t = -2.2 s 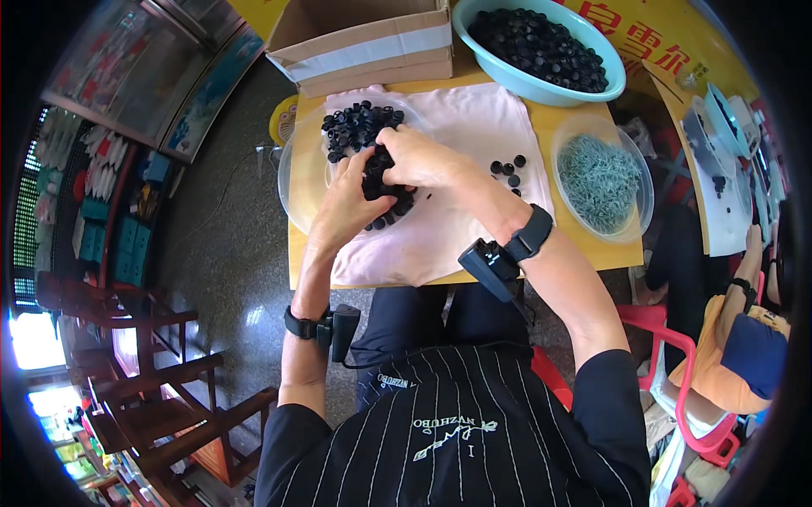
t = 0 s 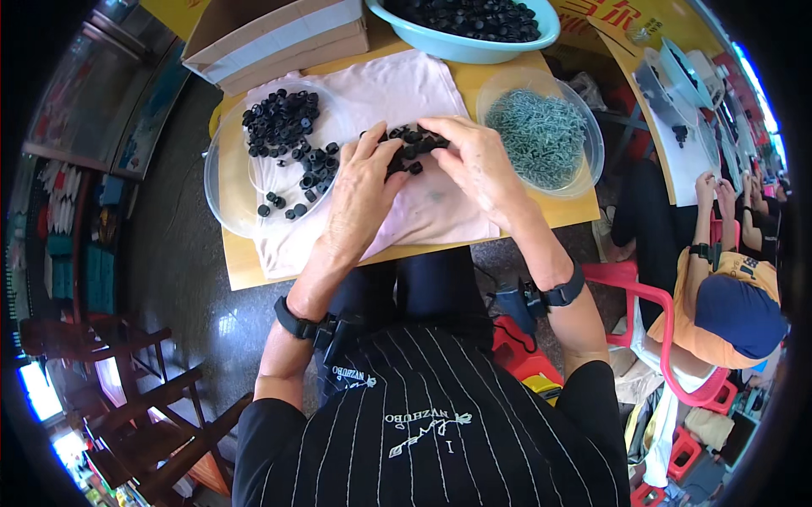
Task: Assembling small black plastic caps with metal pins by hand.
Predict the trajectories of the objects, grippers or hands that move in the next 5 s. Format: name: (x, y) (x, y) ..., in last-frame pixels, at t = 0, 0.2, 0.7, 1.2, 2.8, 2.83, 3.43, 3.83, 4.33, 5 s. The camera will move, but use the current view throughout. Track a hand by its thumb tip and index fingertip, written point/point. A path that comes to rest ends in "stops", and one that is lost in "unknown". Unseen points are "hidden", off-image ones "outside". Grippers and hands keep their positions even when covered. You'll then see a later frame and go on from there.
pinch of metal pins: hidden hidden hidden (548, 139) (424, 195) stops
small black plastic cap: hidden hidden hidden hidden (414, 167) (414, 165) (409, 179) (437, 177) (461, 185) (451, 229)
left hand: (398, 179)/(395, 141) (391, 180)/(387, 150) (370, 205)/(371, 189) (388, 227)/(390, 214) (408, 244)/(415, 226) (409, 244)/(416, 226) (399, 196)/(394, 170) (408, 180)/(409, 160) (421, 185)/(421, 165) (412, 234)/(409, 229)
right hand: (442, 151)/(426, 120) (514, 145)/(509, 114) (532, 155)/(538, 126) (544, 146)/(541, 133) (428, 180)/(433, 168) (422, 179)/(430, 167) (422, 191)/(421, 174) (438, 191)/(441, 173) (460, 198)/(466, 172) (459, 239)/(457, 225)

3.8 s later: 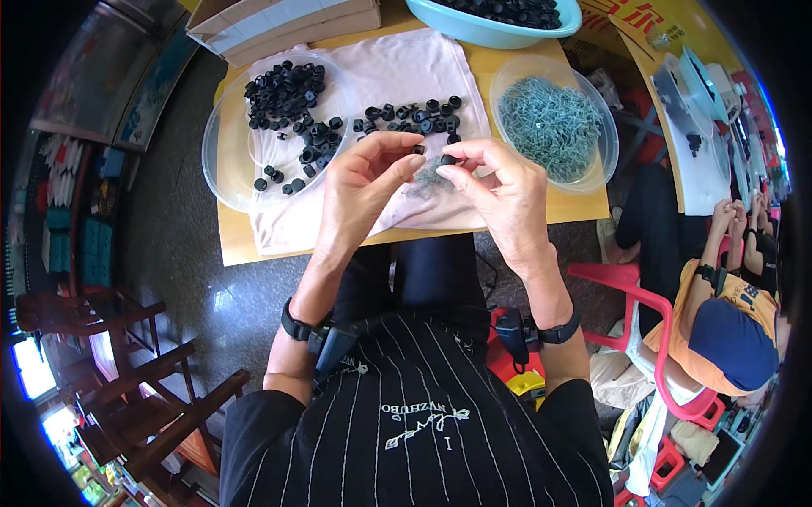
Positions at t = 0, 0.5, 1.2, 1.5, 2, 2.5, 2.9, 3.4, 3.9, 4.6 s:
small black plastic cap: (448, 160) (472, 171) (457, 216) (467, 207) (470, 206) (463, 197) (455, 204) (446, 217) stops
thin metal pin: hidden hidden hidden hidden hidden (431, 202) (438, 212) (436, 220) hidden hidden
left hand: (417, 160)/(419, 141) (429, 167)/(431, 147) (416, 218)/(414, 212) (397, 193)/(398, 186) (399, 196)/(401, 188) (422, 209)/(416, 204) (428, 219)/(420, 212) (425, 227)/(423, 220) (365, 213)/(360, 197) (391, 175)/(387, 158)
right hand: (448, 175)/(452, 157) (470, 185)/(478, 157) (465, 227)/(465, 212) (473, 216)/(475, 208) (476, 214)/(477, 201) (475, 203)/(461, 192) (468, 208)/(453, 196) (458, 219)/(447, 207) stops

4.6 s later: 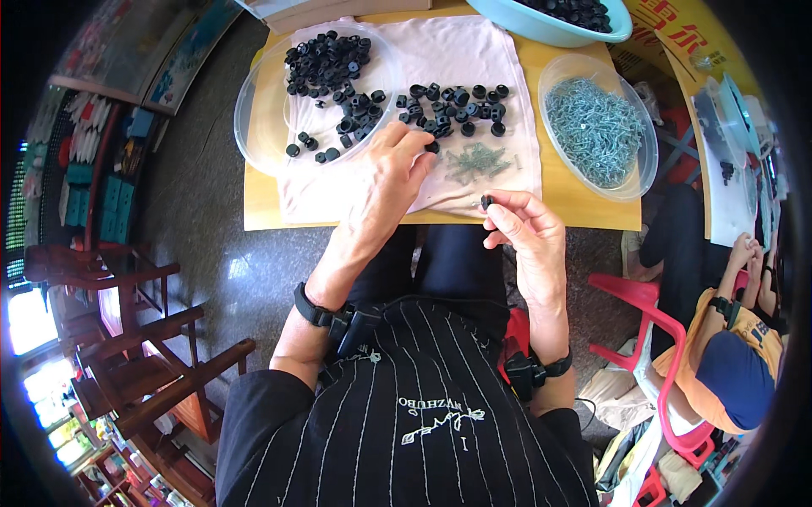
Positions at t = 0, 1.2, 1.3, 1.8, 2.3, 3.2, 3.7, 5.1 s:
small black plastic cap: (486, 202) (500, 186) (502, 184) (503, 181) (491, 186) (492, 192) (490, 187) (469, 204)
black plastic cap shell: (433, 147) (469, 189) (469, 190) (472, 185) (472, 186) (483, 192) (483, 191) (464, 205)
left hand: (432, 156)/(430, 139) (459, 204)/(465, 174) (459, 206)/(467, 173) (453, 192)/(465, 168) (455, 194)/(463, 167) (467, 205)/(474, 178) (466, 204)/(473, 186) (449, 208)/(456, 199)
right hand: (496, 209)/(489, 195) (513, 199)/(503, 177) (515, 196)/(504, 174) (512, 195)/(508, 170) (496, 202)/(499, 175) (499, 207)/(502, 183) (492, 208)/(496, 179) (472, 216)/(474, 195)

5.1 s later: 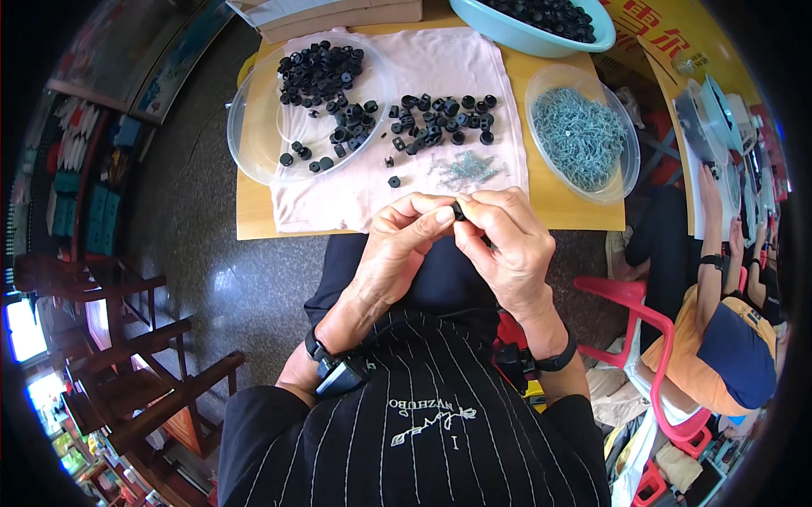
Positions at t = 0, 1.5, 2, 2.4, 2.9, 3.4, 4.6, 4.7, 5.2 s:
small black plastic cap: (395, 181) (427, 201) (481, 194) (479, 198) (475, 193) (467, 202) (459, 203) stops
thin metal pin: hidden hidden hidden hidden (456, 182) (457, 192) (450, 199) stops
left hand: (440, 215)/(447, 206) (418, 209)/(423, 189) (425, 179)/(419, 170) (419, 174)/(416, 171) (445, 190)/(448, 176) (448, 203)/(448, 188) (435, 208)/(435, 194) stops
right hand: (462, 222)/(464, 202) (444, 200)/(427, 198) (480, 205)/(485, 189) (480, 207)/(485, 196) (488, 199)/(475, 184) (485, 209)/(469, 192) (476, 207)/(460, 194) stops

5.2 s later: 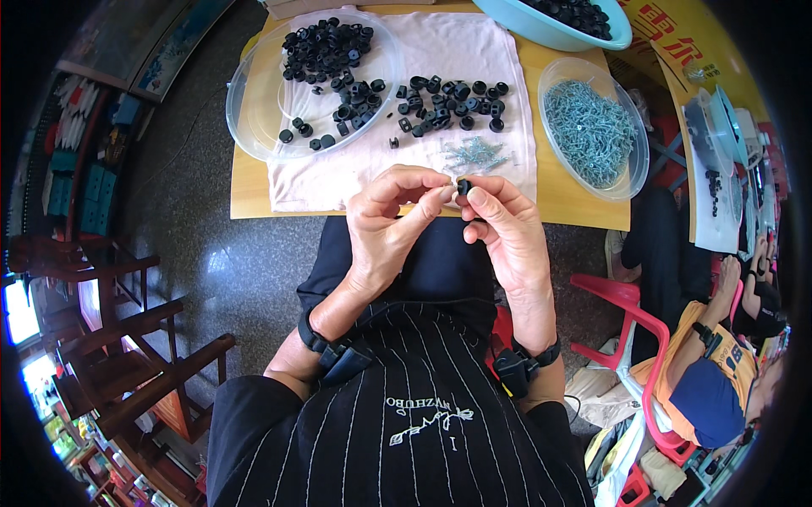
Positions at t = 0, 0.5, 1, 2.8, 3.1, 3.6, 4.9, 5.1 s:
small black plastic cap: (463, 188) (467, 186) (463, 185) (497, 186) (500, 183) (476, 179) (488, 186) (488, 184)
black plastic cap shell: hidden hidden hidden (469, 193) (456, 181) (451, 177) (477, 191) (477, 189)
thin metal pin: (454, 185) hidden hidden (485, 183) (487, 182) hidden hidden hidden
left hand: (443, 197)/(442, 181) (423, 182)/(417, 154) (414, 140)/(412, 123) (456, 209)/(464, 176) (446, 196)/(447, 169) (437, 189)/(441, 160) (459, 208)/(468, 187) (463, 206)/(469, 187)
right hand: (478, 192)/(464, 179) (480, 191)/(468, 180) (474, 193)/(465, 180) (513, 198)/(495, 176) (510, 196)/(503, 172) (482, 194)/(485, 171) (495, 199)/(496, 183) (500, 195)/(501, 179)

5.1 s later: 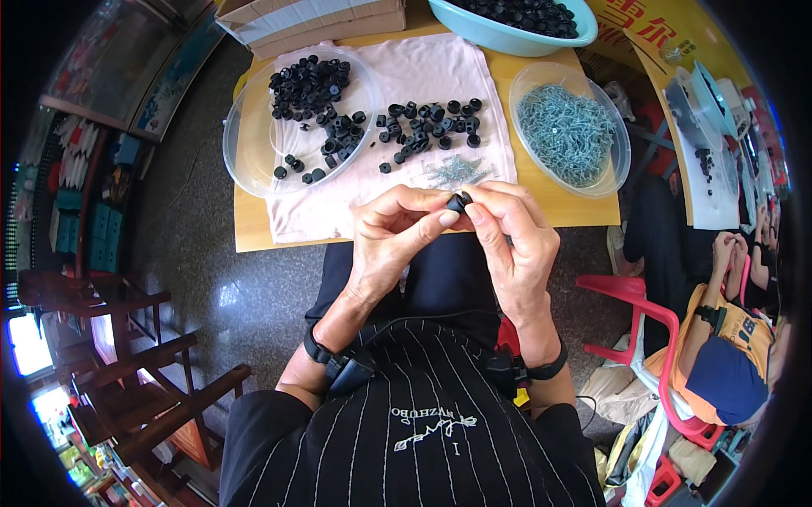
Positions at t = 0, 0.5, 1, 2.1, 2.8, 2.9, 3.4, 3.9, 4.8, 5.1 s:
small black plastic cap: (384, 167) (384, 167) (384, 167) (433, 202) (474, 198) (475, 198) (474, 200) (474, 189) stops
left hand: (445, 222)/(447, 203) (443, 216)/(441, 202) (440, 209)/(439, 196) (422, 214)/(428, 190) (419, 176)/(418, 160) (419, 176)/(417, 159) (409, 177)/(408, 169) (443, 194)/(442, 190) (471, 214)/(468, 202) (454, 183)/(458, 177)
right hand: (478, 207)/(476, 191) (465, 211)/(464, 184) (461, 207)/(461, 181) (447, 198)/(428, 200) (477, 207)/(479, 195) (478, 208)/(479, 195) (481, 209)/(480, 198) (486, 195)/(473, 185) (478, 212)/(467, 196) (490, 196)/(479, 181)

